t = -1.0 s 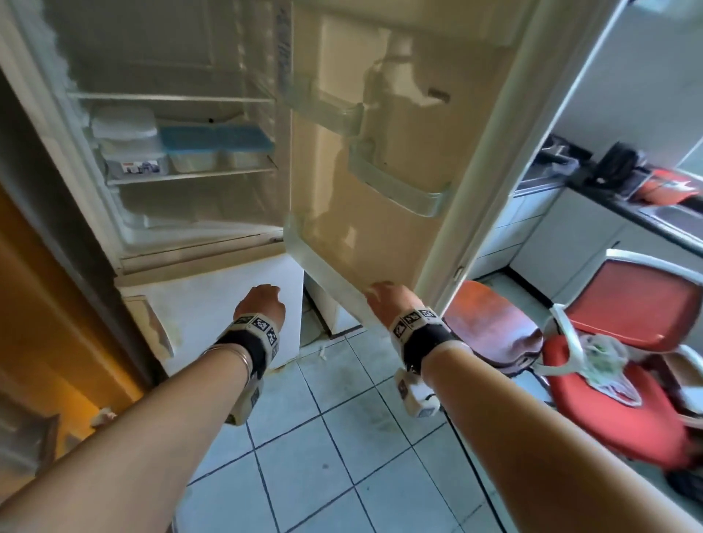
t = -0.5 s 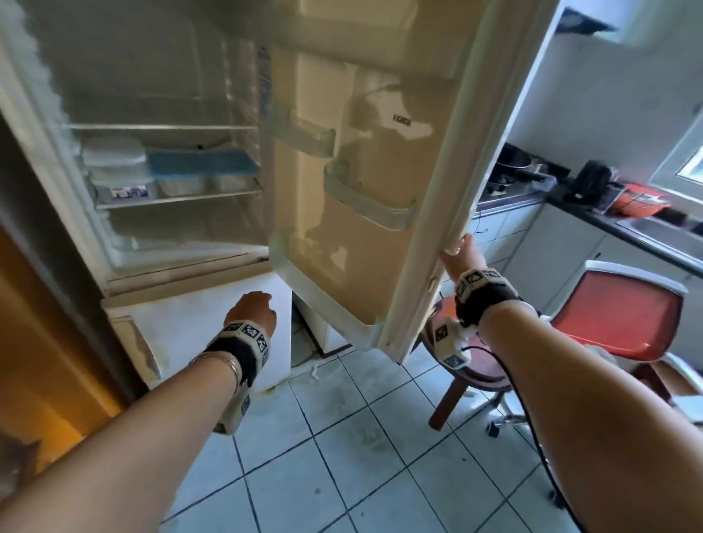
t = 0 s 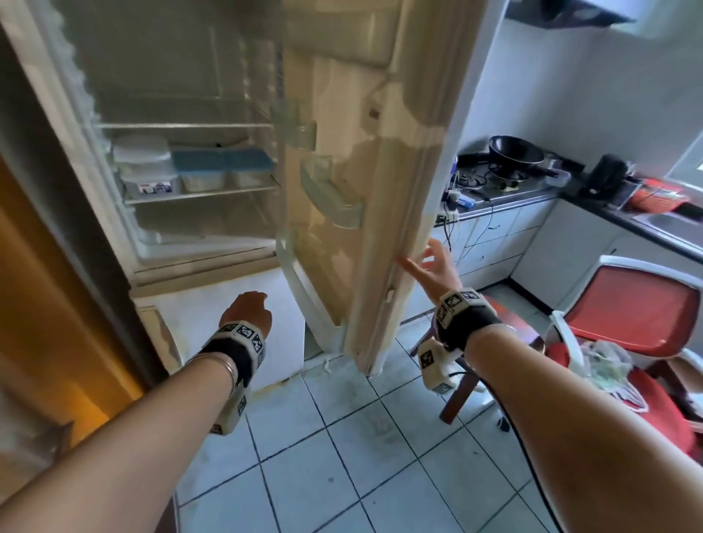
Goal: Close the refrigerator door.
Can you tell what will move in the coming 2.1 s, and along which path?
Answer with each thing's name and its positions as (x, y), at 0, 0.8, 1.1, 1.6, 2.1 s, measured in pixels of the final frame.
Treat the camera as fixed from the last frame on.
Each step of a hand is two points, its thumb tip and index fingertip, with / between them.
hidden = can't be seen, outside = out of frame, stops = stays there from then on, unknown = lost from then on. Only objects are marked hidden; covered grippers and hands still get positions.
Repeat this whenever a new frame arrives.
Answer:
white upper refrigerator door: (373, 176) (226, 142) (201, 128) (199, 96) (207, 96)
left hand: (256, 306)/(259, 288) (163, 255)/(149, 252) (119, 219)/(88, 214) (96, 171)/(55, 165) (84, 157)/(35, 115)
right hand: (394, 260)/(417, 246) (185, 262)/(203, 236) (150, 239)/(153, 207) (148, 183)/(134, 149) (154, 176)/(139, 153)

